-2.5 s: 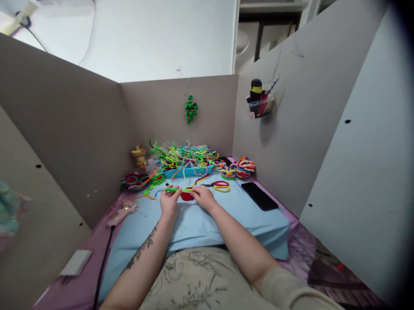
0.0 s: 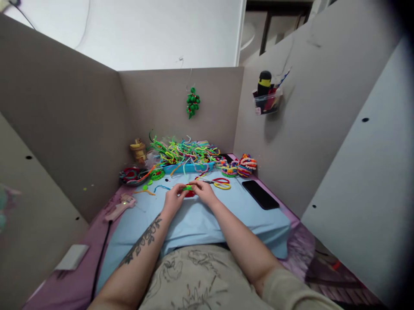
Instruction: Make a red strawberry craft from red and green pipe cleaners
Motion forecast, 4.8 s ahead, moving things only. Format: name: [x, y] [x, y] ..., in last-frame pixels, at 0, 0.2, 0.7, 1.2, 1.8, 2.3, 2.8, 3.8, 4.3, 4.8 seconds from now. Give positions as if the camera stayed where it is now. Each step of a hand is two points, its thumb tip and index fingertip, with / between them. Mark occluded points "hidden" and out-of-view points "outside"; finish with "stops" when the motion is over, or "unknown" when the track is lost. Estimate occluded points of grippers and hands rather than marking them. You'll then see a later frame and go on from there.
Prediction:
right hand: [192, 187]/[189, 183] [192, 188]/[189, 186] [197, 185]/[195, 182] [190, 192]/[187, 190] [190, 192]/[188, 190] [192, 191]/[189, 192] [190, 192]/[187, 189] [190, 191]/[188, 190] [191, 191]/[188, 188] [190, 192]/[188, 192]

